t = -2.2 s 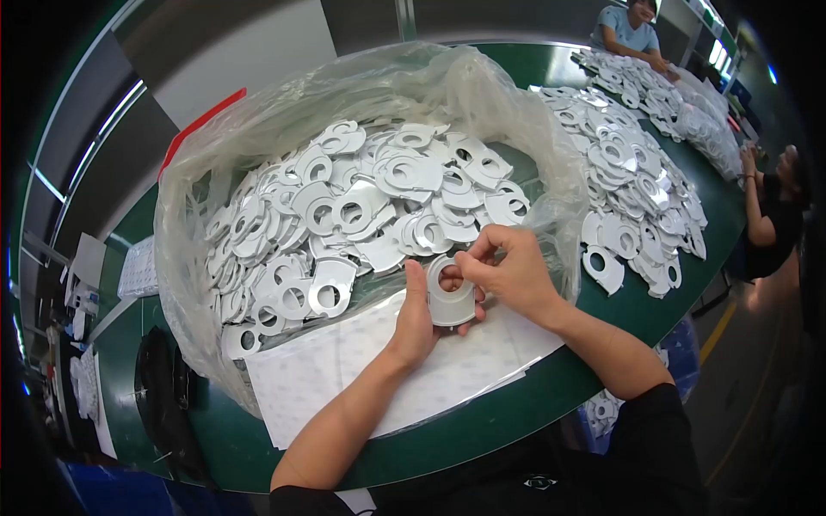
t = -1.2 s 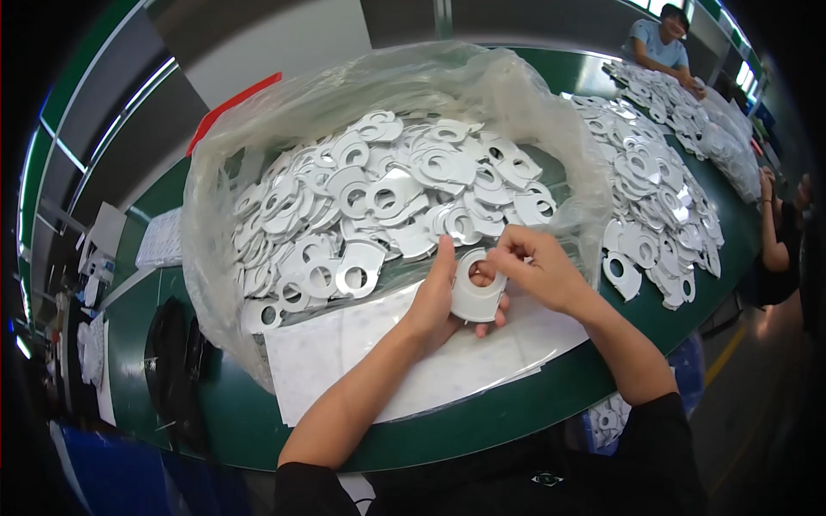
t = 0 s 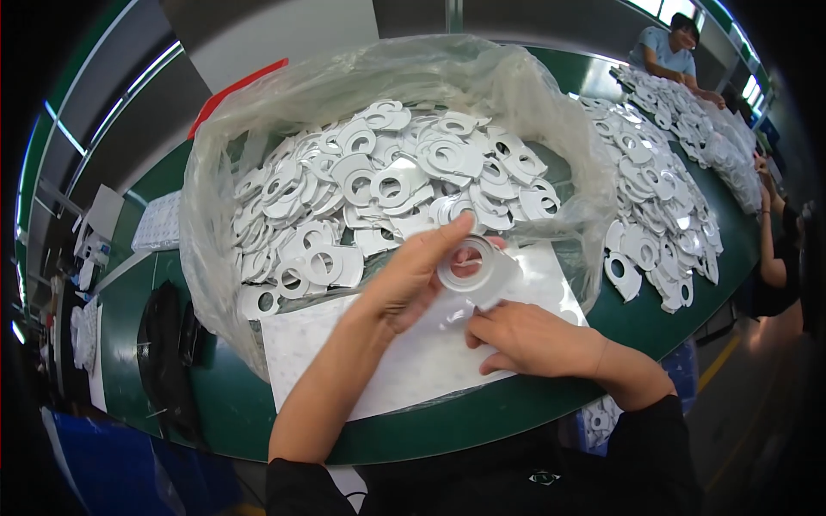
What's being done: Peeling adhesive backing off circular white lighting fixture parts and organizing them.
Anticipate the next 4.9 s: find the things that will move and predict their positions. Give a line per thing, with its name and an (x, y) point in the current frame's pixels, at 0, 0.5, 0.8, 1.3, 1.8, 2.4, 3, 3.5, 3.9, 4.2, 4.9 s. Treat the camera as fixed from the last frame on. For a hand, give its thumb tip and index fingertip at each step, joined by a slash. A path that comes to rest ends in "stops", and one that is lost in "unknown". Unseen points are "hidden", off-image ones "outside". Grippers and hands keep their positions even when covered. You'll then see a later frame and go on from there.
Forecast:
left hand: (463, 209)/(491, 258) (438, 231)/(486, 239) (431, 232)/(487, 240) (435, 231)/(492, 247) (433, 232)/(488, 246) (433, 232)/(487, 247) (426, 232)/(465, 254) (421, 234)/(468, 250) (470, 253)/(482, 254) (469, 257)/(482, 252) (487, 266)/(502, 261)
right hand: (489, 368)/(483, 344) (498, 385)/(501, 374) (517, 300)/(517, 296) (491, 251)/(493, 253) (491, 252)/(492, 256) unknown

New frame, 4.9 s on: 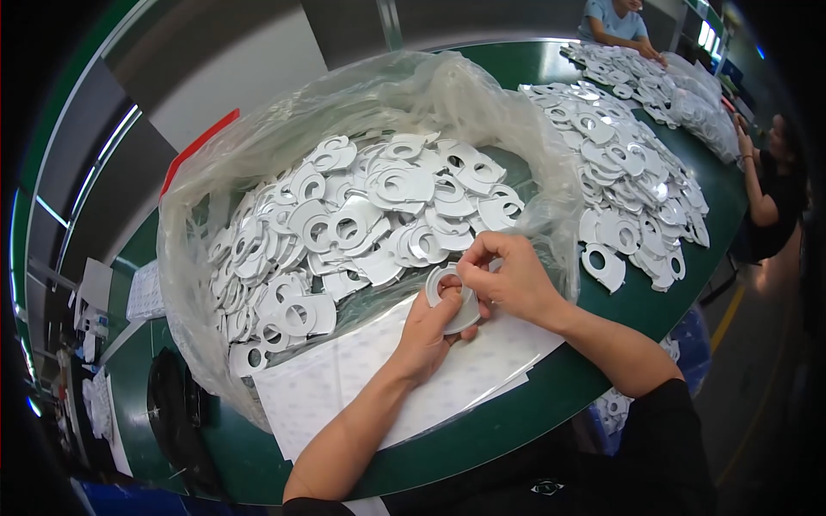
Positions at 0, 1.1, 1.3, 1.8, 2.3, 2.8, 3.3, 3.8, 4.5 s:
white plastic fixture plate with round hole: (452, 298) (592, 114) hidden hidden hidden hidden hidden hidden hidden
white plastic fixture plate with round hole: (354, 223) (354, 223) (354, 223) (328, 226) (395, 273) (410, 272) (435, 289) stops
left hand: (455, 290)/(471, 280) (403, 246)/(421, 236) (321, 256)/(332, 229) (346, 245)/(332, 237) (354, 256)/(388, 256) (369, 253)/(425, 244) (390, 263)/(447, 271) stops
right hand: (460, 272)/(467, 275) (594, 151)/(581, 147) (523, 201)/(514, 186) (442, 342)/(436, 313) (446, 345)/(443, 321) (454, 361)/(449, 354) (450, 273)/(455, 256) (451, 274)/(454, 259) (450, 275)/(454, 265)

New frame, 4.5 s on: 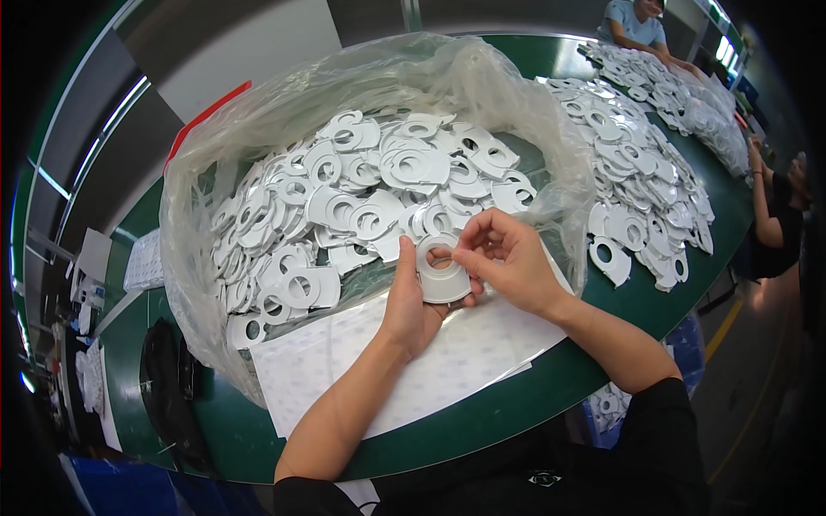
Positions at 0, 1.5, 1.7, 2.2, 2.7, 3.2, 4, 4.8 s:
white plastic fixture plate with round hole: (443, 268) (460, 285) (459, 284) (458, 287) (605, 123) hidden hidden hidden
white plastic fixture plate with round hole: (374, 215) (374, 215) (374, 215) (374, 215) (374, 215) (379, 212) (447, 256) (464, 256)
translucent adhesive ring: (439, 255) (460, 269) (461, 269) (460, 273) hidden hidden hidden hidden
left hand: (399, 237)/(456, 252) (414, 248)/(484, 272) (409, 243)/(480, 270) (411, 236)/(481, 278) (393, 230)/(382, 206) (377, 232)/(362, 201) (400, 231)/(456, 237) (467, 223)/(477, 227)
right hand: (461, 255)/(465, 245) (459, 264)/(492, 259) (460, 277)/(496, 258) (469, 255)/(489, 261) (612, 145)/(597, 151) (446, 380)/(433, 354) (464, 392)/(461, 375) (472, 368)/(467, 363)

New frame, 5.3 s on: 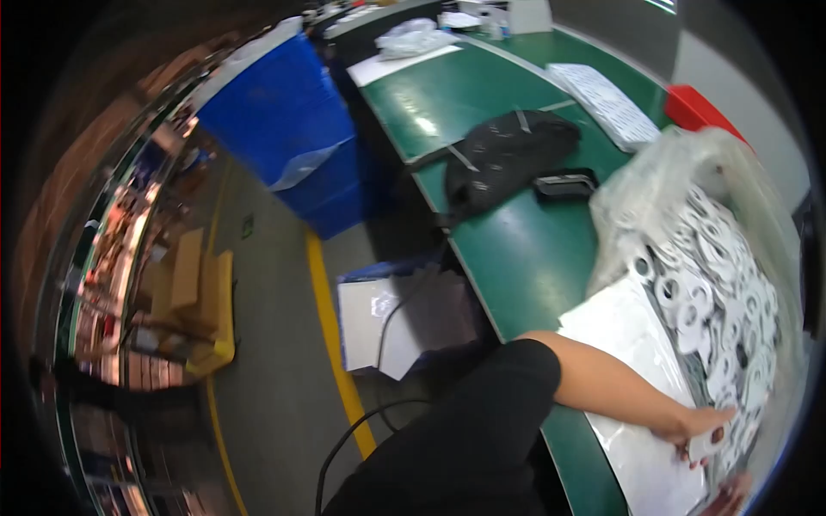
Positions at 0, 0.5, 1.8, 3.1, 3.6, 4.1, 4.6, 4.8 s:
white plastic fixture plate with round hole: (709, 441) (722, 438) (727, 440) (724, 444) (719, 457) (720, 455) (735, 453) hidden
translucent adhesive ring: hidden (728, 442) (709, 422) (706, 426) (699, 441) (699, 439) hidden hidden
left hand: (732, 408)/(712, 443) (720, 383)/(706, 439) (720, 379)/(708, 433) (718, 389)/(704, 437) (720, 411)/(694, 456) (723, 392)/(692, 448) (733, 403)/(714, 434) (727, 397)/(734, 374)
right hand: (728, 489)/(728, 489) (729, 458)/(725, 455) (710, 439)/(707, 437) (710, 442)/(713, 436) (709, 438)/(701, 458) (693, 451)/(702, 462) (735, 458)/(728, 458) unknown

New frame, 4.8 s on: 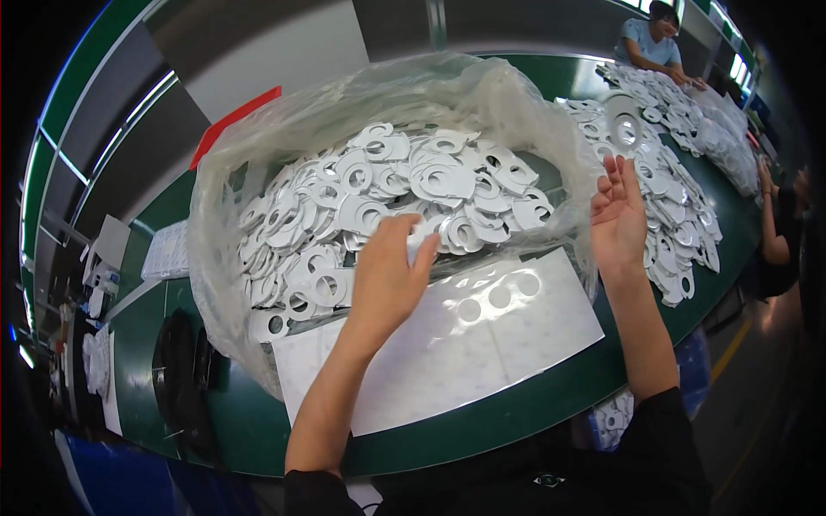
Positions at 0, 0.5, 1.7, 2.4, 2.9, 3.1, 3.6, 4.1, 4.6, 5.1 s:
white plastic fixture plate with round hole: (411, 235) (413, 228) (461, 270) (462, 281) stops
translucent adhesive ring: hidden hidden hidden (509, 207) (479, 233) (475, 236) (478, 235) (471, 252) (462, 266) (462, 265)
left hand: (437, 238)/(418, 220) (424, 245)/(394, 216) (422, 243)/(478, 242) (444, 246)/(484, 259) (429, 248)/(484, 253) (440, 250)/(483, 255) (455, 248)/(481, 259) (410, 245)/(481, 259) (409, 246)/(483, 258) unknown
right hand: (624, 163)/(613, 163) (460, 361)/(451, 339) (472, 374)/(476, 355) (532, 216)/(522, 223) (505, 236)/(498, 241) (501, 241)/(496, 244) (503, 239)/(498, 241) (492, 252)/(492, 254) (484, 268)/(486, 272) (482, 266)/(485, 272)

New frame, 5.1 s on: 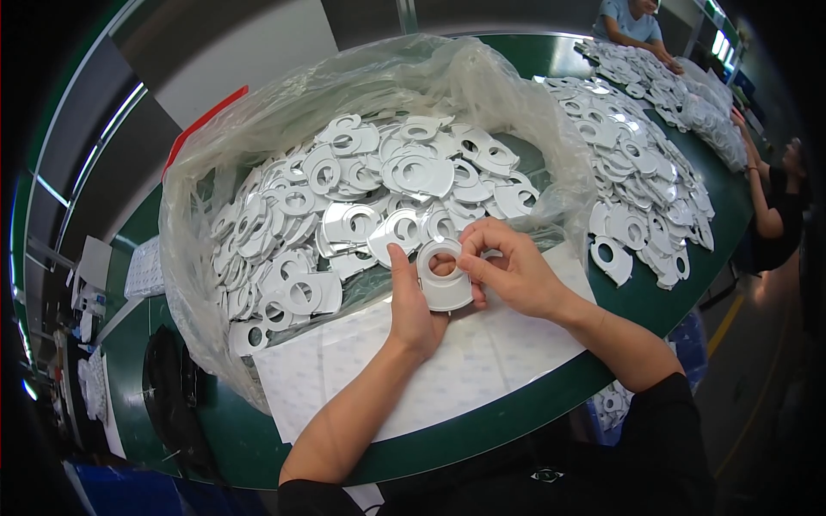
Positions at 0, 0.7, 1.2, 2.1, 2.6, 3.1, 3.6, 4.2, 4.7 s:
white plastic fixture plate with round hole: (444, 276) (444, 275) (443, 276) (465, 288) (460, 285) (464, 287) hidden hidden hidden
white plastic fixture plate with round hole: (395, 235) (395, 235) (395, 235) (395, 235) (395, 235) (395, 235) (389, 237) (408, 239) (420, 258)
glossy white sheet of adhesive rings: (425, 357) (425, 357) (425, 357) (425, 357) (425, 357) (425, 357) (425, 357) (463, 351) (471, 350)
translucent adhesive ring: (441, 262) (440, 261) (439, 262) (465, 273) (461, 270) (465, 274) hidden hidden hidden
right hand: (463, 261)/(467, 267) (464, 264)/(469, 267) (467, 257)/(466, 253) (466, 262)/(491, 256) (473, 280)/(489, 252) (476, 250)/(490, 252) (557, 161)/(544, 155) (463, 349)/(456, 308) (470, 358)/(462, 331)

